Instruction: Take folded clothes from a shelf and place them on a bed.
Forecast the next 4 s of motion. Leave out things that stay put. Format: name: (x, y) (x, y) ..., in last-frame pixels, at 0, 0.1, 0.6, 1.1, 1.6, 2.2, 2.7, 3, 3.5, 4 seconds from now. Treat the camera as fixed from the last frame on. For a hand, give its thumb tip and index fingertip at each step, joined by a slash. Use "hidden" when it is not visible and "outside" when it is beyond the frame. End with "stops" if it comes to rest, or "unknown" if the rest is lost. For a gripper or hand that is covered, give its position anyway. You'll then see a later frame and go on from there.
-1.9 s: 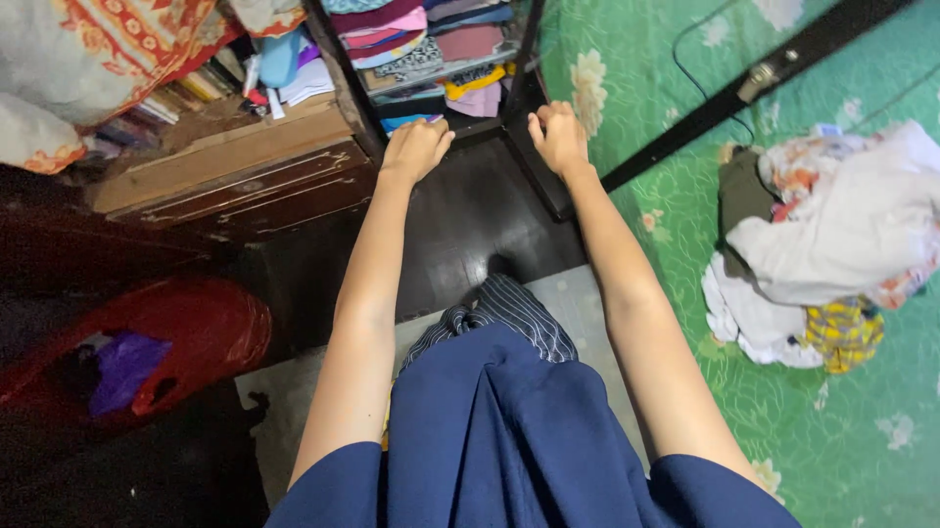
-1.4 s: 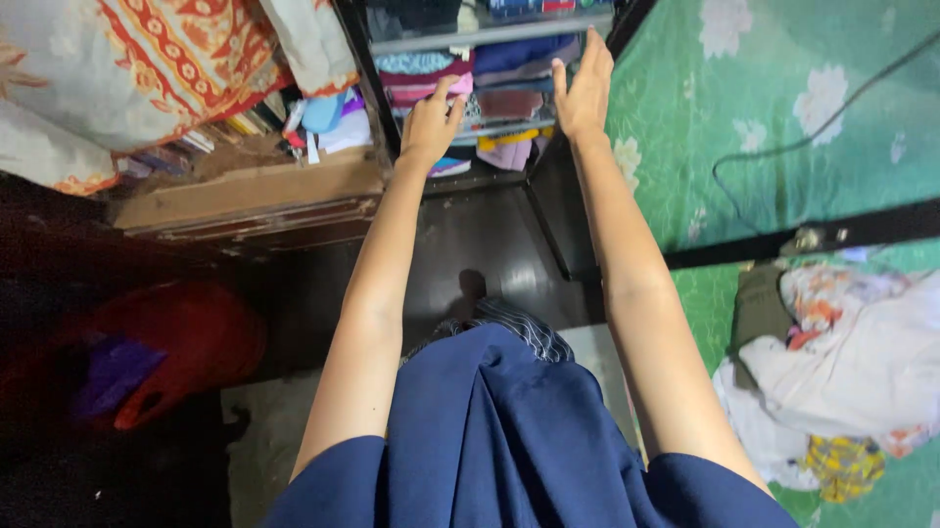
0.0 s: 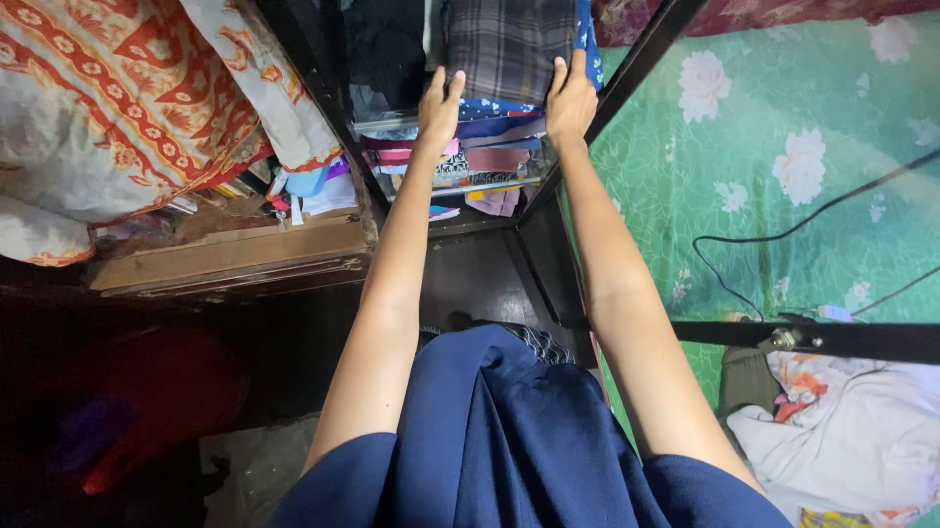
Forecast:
dark gray plaid garment: (508, 47) (507, 53) (512, 112) (523, 186) (641, 294) (830, 459) outside (911, 408) (814, 374) (843, 381)
left hand: (460, 74)/(443, 67) (460, 75)/(448, 69) (462, 118)/(453, 101) (477, 168)/(468, 147) (607, 245)/(607, 236) (831, 383)/(828, 366) outside (928, 341)/outside (797, 337)/(812, 317) (818, 343)/(822, 306)
right hand: (561, 62)/(574, 51) (562, 66)/(572, 53) (565, 114)/(568, 95) (583, 176)/(586, 161) (701, 276)/(696, 282) outside unknown

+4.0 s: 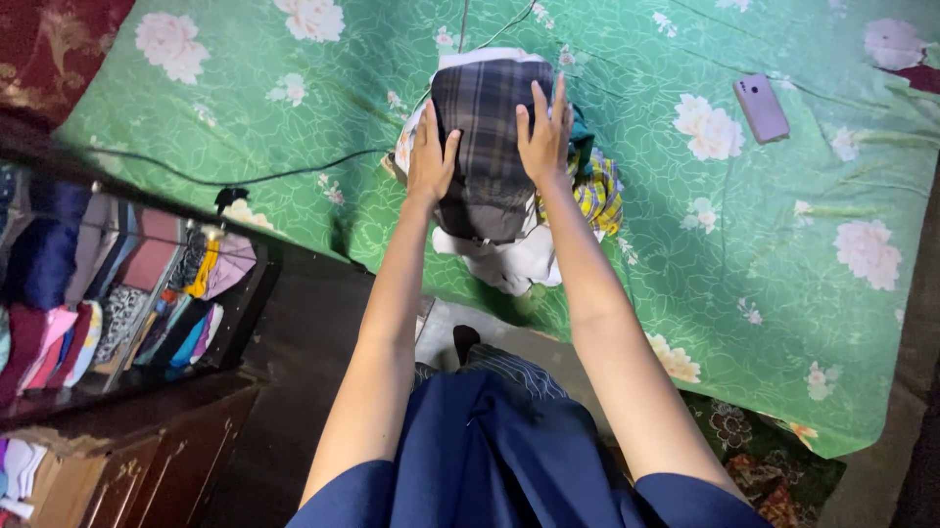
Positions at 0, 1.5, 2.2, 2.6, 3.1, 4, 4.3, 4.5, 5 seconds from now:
dark gray plaid garment: (488, 144) (458, 131) stops
left hand: (454, 133)/(427, 103) (167, 365)/(173, 368) (30, 349)/(8, 349) outside outside outside outside outside outside
right hand: (519, 107)/(533, 83) (176, 307)/(183, 298) (53, 266)/(23, 233) outside outside outside outside/(3, 158) outside outside

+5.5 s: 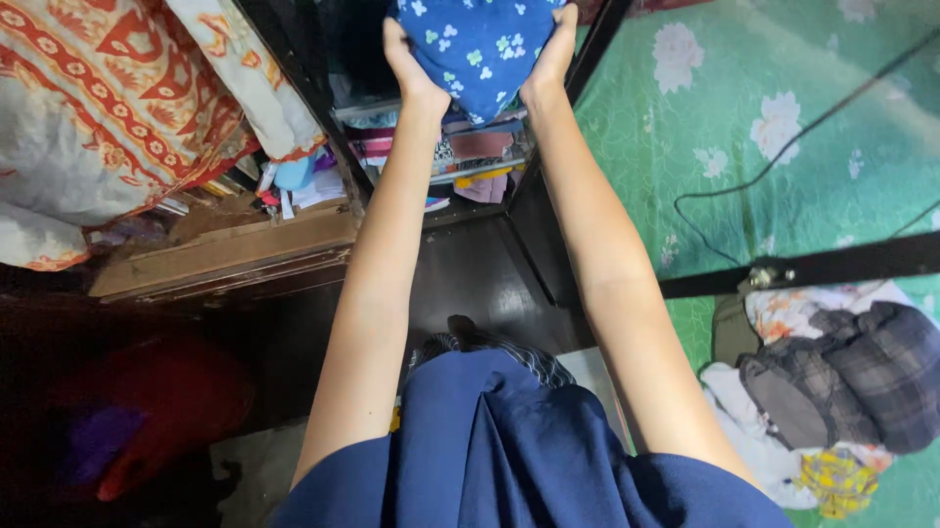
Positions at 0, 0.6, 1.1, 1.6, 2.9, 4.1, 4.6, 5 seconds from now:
blue floral garment: (477, 51) (522, 175) (633, 251) (809, 300) (856, 344) (882, 315) stops
left hand: (401, 19)/(425, 18) (445, 125)/(482, 116) (607, 183)/(604, 194) (813, 245)/(800, 251) (852, 334)/(862, 296) (769, 305)/(780, 291) (647, 260)/(648, 252) (548, 238)/(548, 237)
right hand: (562, 13)/(545, 20) (607, 147)/(588, 158) (720, 244)/(696, 249) (920, 316)/(889, 309) (908, 352)/(930, 373) (816, 314)/(834, 304) (712, 270)/(718, 280) (624, 233)/(632, 240)

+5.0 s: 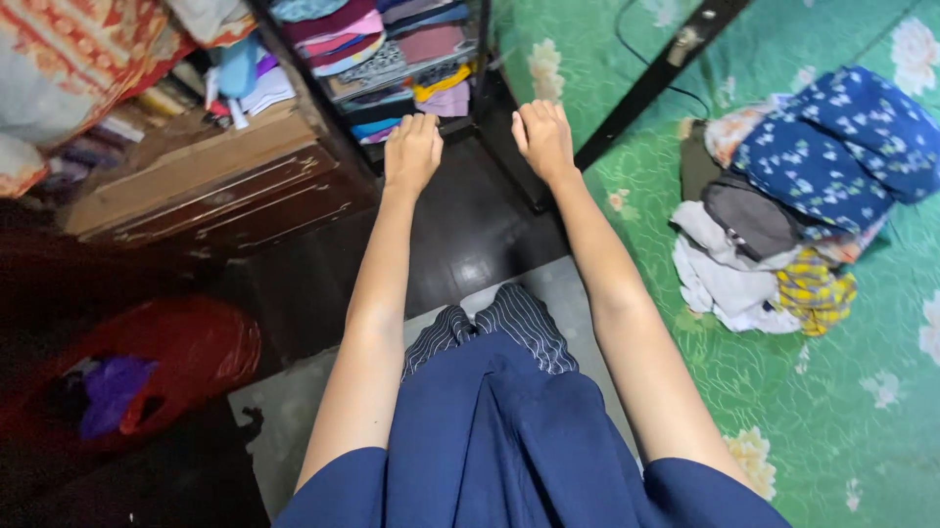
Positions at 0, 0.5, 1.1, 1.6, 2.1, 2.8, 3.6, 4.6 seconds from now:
navy polka-dot garment with red print: outside outside outside outside outside (424, 88) (633, 187) (776, 125)
left hand: (436, 127)/(435, 125) (346, 70)/(338, 51) outside outside outside (385, 52)/(380, 50) (614, 128)/(615, 122) (761, 87)/(777, 34)
right hand: (512, 114)/(524, 122) (452, 35)/(456, 6) outside outside outside (477, 72)/(476, 69) (694, 193)/(691, 205) (834, 130)/(885, 94)

